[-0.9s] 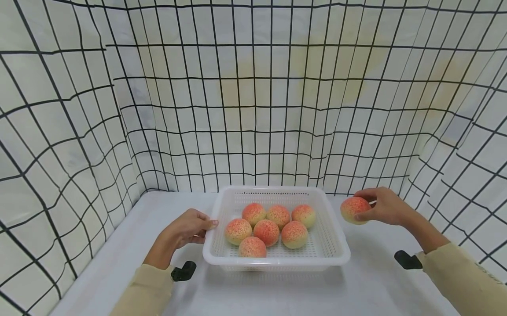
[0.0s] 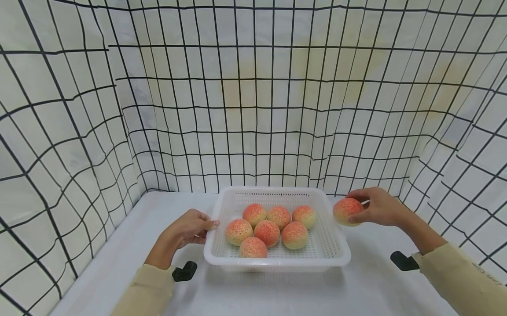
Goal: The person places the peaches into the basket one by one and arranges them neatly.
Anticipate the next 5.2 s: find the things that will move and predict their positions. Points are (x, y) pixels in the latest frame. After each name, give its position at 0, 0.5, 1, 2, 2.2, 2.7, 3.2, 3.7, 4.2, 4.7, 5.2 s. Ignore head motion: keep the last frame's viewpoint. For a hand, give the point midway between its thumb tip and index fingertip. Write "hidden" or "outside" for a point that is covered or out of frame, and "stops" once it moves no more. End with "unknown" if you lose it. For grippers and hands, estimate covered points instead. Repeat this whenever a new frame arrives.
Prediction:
red and yellow peach: (348, 212) (341, 214) (333, 218) (317, 225) (315, 226) (306, 231) (296, 237) (290, 239) (286, 243) (284, 245) (282, 247)
right hand: (333, 208) (326, 211) (319, 215) (302, 224) (300, 224) (291, 228) (281, 235) (275, 238) (272, 240) (271, 244) (270, 244)

